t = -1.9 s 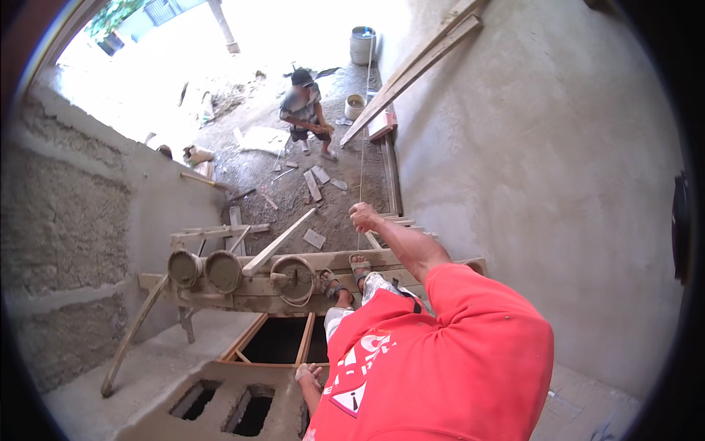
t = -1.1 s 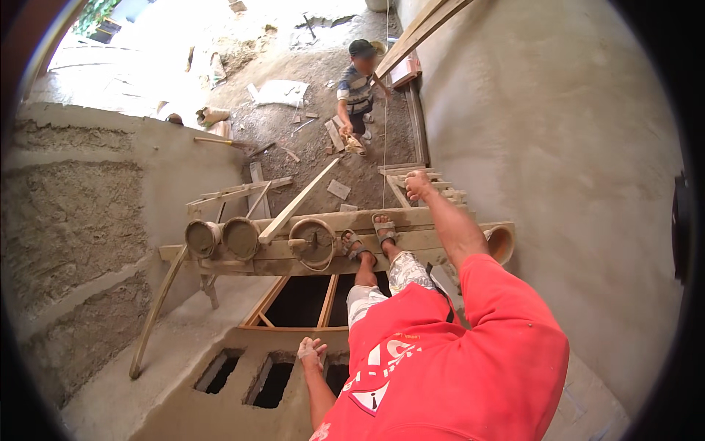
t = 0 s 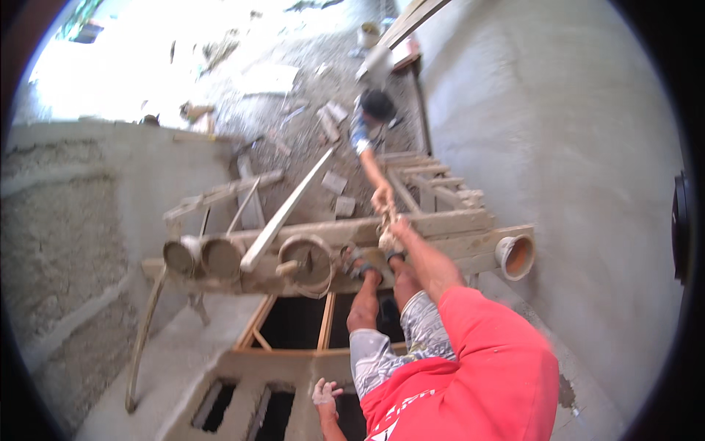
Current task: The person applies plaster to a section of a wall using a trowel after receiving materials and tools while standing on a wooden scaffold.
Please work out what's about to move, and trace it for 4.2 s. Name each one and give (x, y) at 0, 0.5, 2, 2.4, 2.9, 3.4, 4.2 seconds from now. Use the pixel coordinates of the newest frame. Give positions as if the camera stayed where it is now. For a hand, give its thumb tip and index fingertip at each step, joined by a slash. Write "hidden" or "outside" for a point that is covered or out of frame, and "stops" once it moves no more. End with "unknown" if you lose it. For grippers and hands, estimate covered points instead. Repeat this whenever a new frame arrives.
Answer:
piece of brown paper: (388, 236) (401, 255) (577, 362) (578, 343) (583, 347) (597, 351) (601, 354)
left hand: (327, 385)/(322, 379) (402, 312)/(370, 280) (571, 373)/(581, 335) (577, 328)/(579, 298) (577, 335)/(578, 319) (569, 362)/(565, 340) (595, 360)/(599, 345)
right hand: (385, 226)/(393, 219) (411, 277)/(418, 252) (583, 381)/(577, 345) (578, 364)/(582, 345) (589, 362)/(595, 354) (607, 367)/(604, 357) (563, 385)/(574, 367)

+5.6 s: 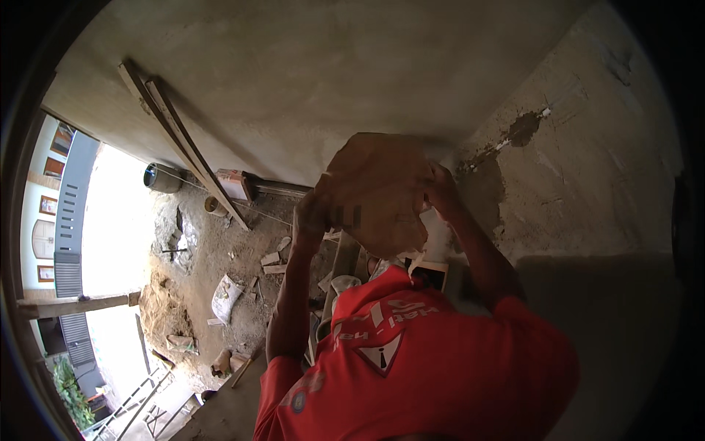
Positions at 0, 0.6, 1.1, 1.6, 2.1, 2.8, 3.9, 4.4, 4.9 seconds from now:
piece of brown paper: (376, 192) (388, 218) (364, 209) (336, 217) (360, 219) (364, 206) (366, 220) (380, 221) (361, 193)
left hand: (324, 194)/(332, 192) (308, 216)/(316, 202) (351, 202)/(344, 200) (319, 216)/(317, 209) (343, 216)/(343, 218) (345, 223)/(346, 210) (352, 224)/(351, 212) (362, 221)/(358, 207) (344, 203)/(351, 204)
right hand: (407, 182)/(408, 169) (423, 190)/(418, 193) (395, 180)/(382, 166) (425, 153)/(427, 158) (380, 193)/(376, 175) (373, 193)/(367, 165) (399, 215)/(383, 197) (386, 209)/(387, 208) (374, 198)/(366, 178)

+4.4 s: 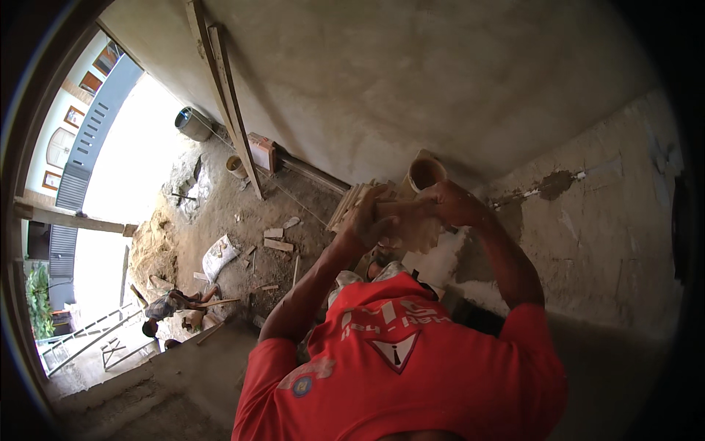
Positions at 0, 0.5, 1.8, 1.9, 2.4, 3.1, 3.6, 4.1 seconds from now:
piece of brown paper: (410, 223) (401, 191) (402, 215) (398, 215) (413, 232) (435, 250) (443, 250) (452, 238)
left hand: (394, 216)/(392, 203) (384, 194)/(388, 198) (382, 208)/(384, 207) (380, 205)/(383, 197) (399, 216)/(400, 213) (421, 231)/(421, 226) (424, 235)/(421, 229) (436, 221)/(437, 220)
right hand: (419, 213)/(419, 213) (411, 200)/(408, 179) (411, 185)/(399, 163) (413, 193)/(406, 158) (420, 218)/(422, 207) (448, 231)/(440, 231) (454, 232)/(452, 221) (465, 228)/(458, 226)

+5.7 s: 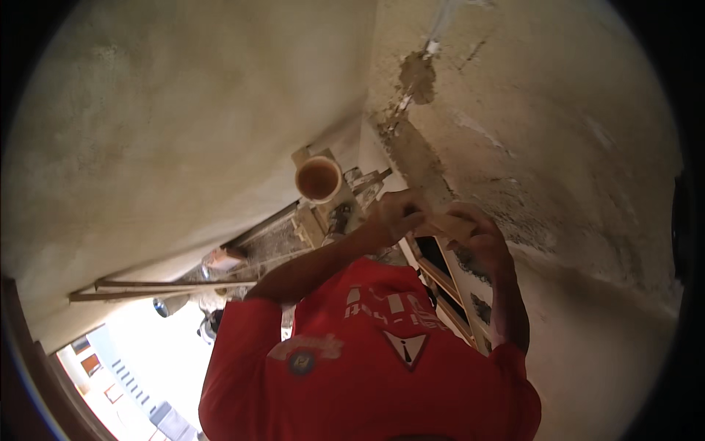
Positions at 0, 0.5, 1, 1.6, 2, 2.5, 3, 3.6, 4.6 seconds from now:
piece of brown paper: (446, 225) (436, 201) (433, 185) (445, 158) (442, 120) (439, 98) (438, 78) (441, 50) (438, 35)
left hand: (424, 219)/(421, 217) (424, 203)/(422, 197) (420, 179)/(420, 176) (429, 159)/(428, 150) (425, 130)/(424, 135) (421, 103)/(429, 96) (429, 80)/(433, 92) (429, 62)/(437, 59) (439, 37)/(437, 29)
right hand: (462, 240)/(451, 207) (437, 203)/(434, 194) (436, 199)/(436, 170) (445, 166)/(440, 151) (448, 128)/(431, 119) (448, 113)/(431, 85) (447, 90)/(432, 65) (443, 51)/(435, 41) (438, 24)/(437, 24)

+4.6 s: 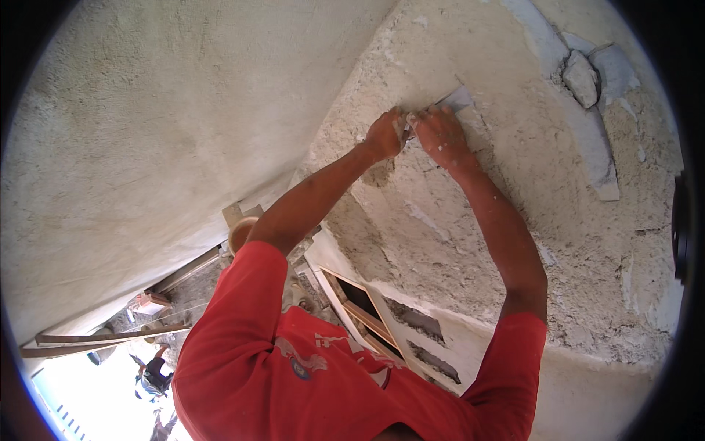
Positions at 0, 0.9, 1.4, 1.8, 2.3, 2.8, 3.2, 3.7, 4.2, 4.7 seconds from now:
piece of brown paper: (409, 128) (401, 131) (406, 133) (400, 134) (403, 139) (396, 135) (407, 129) (401, 137) (392, 141) (394, 125)
left hand: (407, 128)/(405, 116) (395, 142)/(400, 132) (400, 145)/(404, 133) (401, 145)/(404, 135) (401, 147)/(402, 137) (399, 146)/(401, 132) (404, 142)/(404, 130) (400, 144)/(400, 137) (398, 151)/(400, 140) (395, 121)/(401, 118)
right hand: (415, 122)/(412, 119) (409, 128)/(410, 124) (410, 131)/(405, 124) (409, 135)/(410, 133) (409, 138)/(409, 137) (411, 131)/(414, 130) (420, 127)/(422, 127) (408, 134)/(411, 134) (397, 136)/(399, 137) (394, 149)/(397, 133)

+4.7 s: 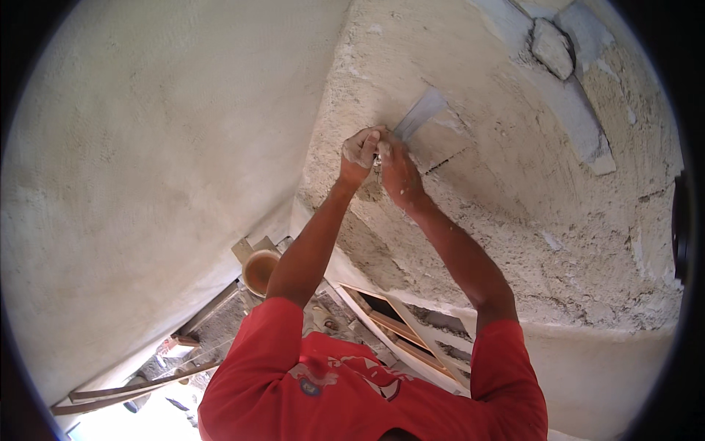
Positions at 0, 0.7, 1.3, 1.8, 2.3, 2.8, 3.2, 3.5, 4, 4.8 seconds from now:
left hand: (379, 135)/(384, 130) (384, 139)/(383, 137) (385, 149)/(383, 140) (379, 149)/(379, 142) (364, 143)/(373, 142) (373, 148)/(376, 144) (385, 144)/(386, 140) (386, 145)/(388, 141) (386, 143)/(388, 139) (361, 148)/(357, 125)
right hand: (384, 163)/(384, 147) (386, 180)/(394, 152) (383, 180)/(390, 155) (385, 230)/(388, 210) (396, 273)/(397, 257) (387, 282)/(389, 266) (390, 298)/(392, 285) (391, 307)/(393, 296) (386, 300)/(386, 289) (390, 335)/(391, 332)

